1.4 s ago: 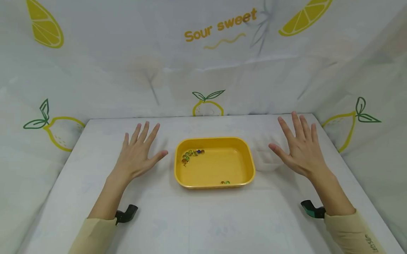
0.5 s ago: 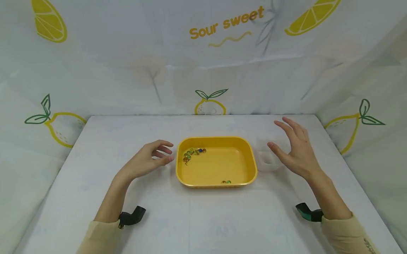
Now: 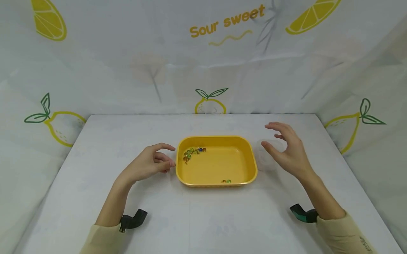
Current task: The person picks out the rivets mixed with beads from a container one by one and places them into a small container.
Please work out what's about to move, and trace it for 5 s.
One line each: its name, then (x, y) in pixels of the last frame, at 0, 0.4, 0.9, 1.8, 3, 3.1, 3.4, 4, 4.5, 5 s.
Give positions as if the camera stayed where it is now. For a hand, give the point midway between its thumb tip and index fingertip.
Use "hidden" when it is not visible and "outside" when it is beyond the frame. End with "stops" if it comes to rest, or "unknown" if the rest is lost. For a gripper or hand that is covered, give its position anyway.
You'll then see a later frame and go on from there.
right hand: (270, 136) (258, 140) (243, 146) (227, 144) (207, 145) (206, 146) (202, 150) (197, 156) (195, 158) (195, 160)

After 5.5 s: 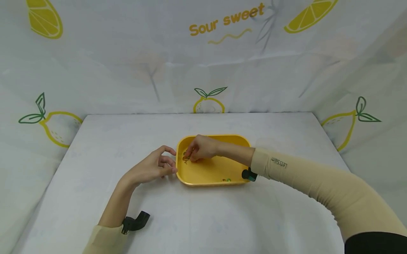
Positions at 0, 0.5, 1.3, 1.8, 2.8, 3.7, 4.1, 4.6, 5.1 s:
small metal rivet: hidden hidden (186, 163) (187, 158) (197, 148) (225, 140) (242, 137) (262, 136) (268, 139)
right hand: (193, 160) (193, 162) (192, 162) (193, 160) (204, 151) (233, 143) (249, 139) (270, 138) (277, 142)

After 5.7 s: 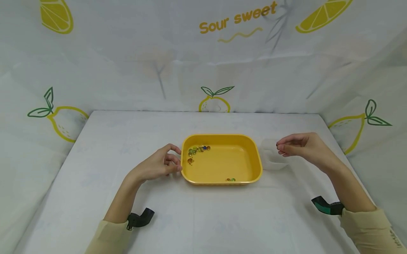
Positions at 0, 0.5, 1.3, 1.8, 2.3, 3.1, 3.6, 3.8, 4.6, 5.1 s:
small metal rivet: (277, 145) (277, 148) (277, 148) (270, 159) (270, 159) (270, 159) (270, 159) (270, 159) (270, 159) hidden
right hand: (286, 147) (285, 149) (285, 149) (285, 149) (284, 146) (273, 141) (253, 143) (245, 143) (229, 143) (215, 145)

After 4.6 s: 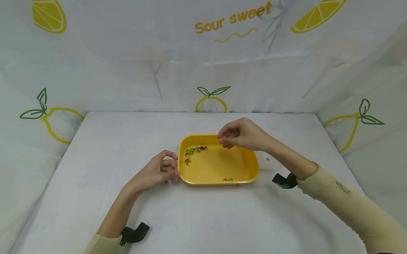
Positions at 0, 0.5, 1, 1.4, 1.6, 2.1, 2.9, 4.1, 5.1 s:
right hand: (225, 143) (212, 145) (204, 147) (199, 152) (196, 155) (194, 162) (193, 166) (193, 169) (196, 161)

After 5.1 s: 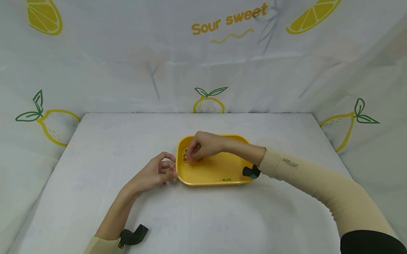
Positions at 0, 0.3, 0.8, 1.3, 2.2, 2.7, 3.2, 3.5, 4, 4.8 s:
small metal rivet: (188, 161) (191, 154) (195, 150) (204, 143) (236, 134) (257, 133) (264, 138) (266, 142) (268, 144) hidden
right hand: (194, 162) (197, 156) (201, 151) (211, 145) (244, 136) (264, 135) (272, 140) (274, 144) stops

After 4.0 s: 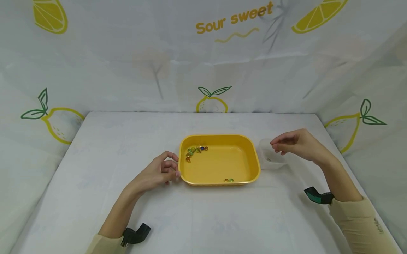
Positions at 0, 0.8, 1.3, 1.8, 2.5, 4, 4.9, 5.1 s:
small metal rivet: (272, 145) hidden hidden (270, 159) (270, 159) hidden hidden hidden
right hand: (279, 147) (279, 146) (277, 144) (271, 138) (256, 138) (205, 137) (200, 149) (198, 151)

